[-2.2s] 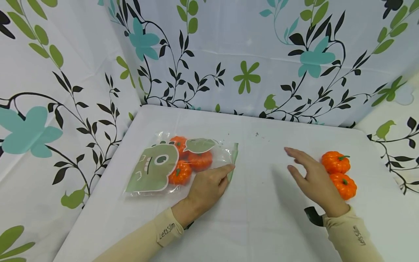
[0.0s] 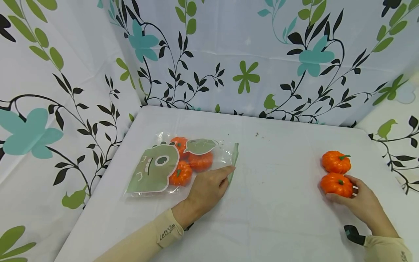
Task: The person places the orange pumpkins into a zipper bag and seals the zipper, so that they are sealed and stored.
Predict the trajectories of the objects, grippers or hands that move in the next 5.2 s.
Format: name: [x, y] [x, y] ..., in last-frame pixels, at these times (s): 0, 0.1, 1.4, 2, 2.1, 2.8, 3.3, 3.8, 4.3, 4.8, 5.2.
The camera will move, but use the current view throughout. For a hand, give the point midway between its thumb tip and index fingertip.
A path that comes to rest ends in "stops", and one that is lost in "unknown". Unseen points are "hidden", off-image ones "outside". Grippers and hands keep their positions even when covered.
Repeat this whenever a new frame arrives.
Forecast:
small orange pumpkin: [336, 186] [334, 186] [237, 170] [217, 169] [215, 169] [204, 171] [198, 176] stops
right hand: [335, 183] [332, 183] [234, 169] [217, 173] [215, 171] [216, 173] [216, 174] [221, 175] [219, 178] [253, 172] [295, 161]

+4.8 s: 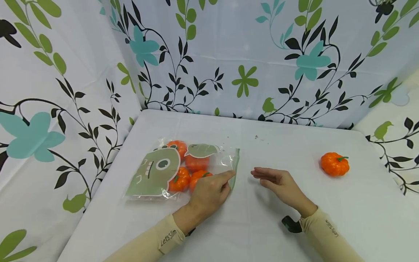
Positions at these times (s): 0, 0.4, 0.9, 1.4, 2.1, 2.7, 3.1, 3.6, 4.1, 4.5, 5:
small orange pumpkin: [335, 164] [335, 164] [335, 164] [335, 164] [334, 163] [319, 162] [287, 164] [248, 168] [229, 172] [224, 168] [221, 166]
right hand: [253, 174] [294, 163] [338, 155] [339, 161] [336, 164] [319, 163] [286, 164] [247, 168] [229, 173] [225, 173] [223, 171]

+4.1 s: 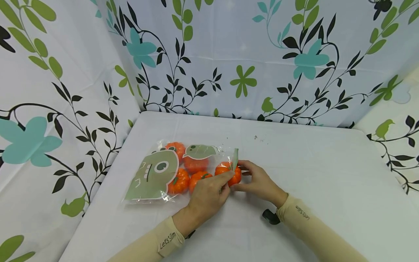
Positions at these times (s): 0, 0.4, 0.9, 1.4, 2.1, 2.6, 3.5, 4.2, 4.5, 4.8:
small orange pumpkin: [228, 173] [223, 170] [220, 167] [219, 166] [216, 165] stops
left hand: [227, 178] [227, 178] [228, 179] [229, 178] [229, 179] [232, 183] [222, 176] [218, 205] [221, 215] [218, 212]
right hand: [228, 174] [224, 174] [222, 172] [230, 172] [224, 175] [233, 179] [238, 182] [228, 198] [225, 206] [223, 209]

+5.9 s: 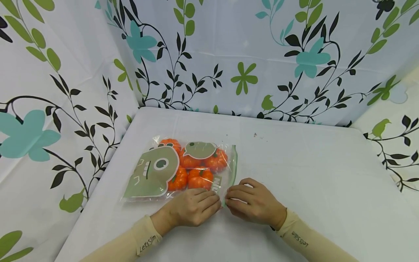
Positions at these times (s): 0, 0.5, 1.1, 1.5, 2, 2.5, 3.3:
right hand: [224, 203] [226, 193] [228, 175] [229, 168] [232, 162] [237, 154] [241, 151]

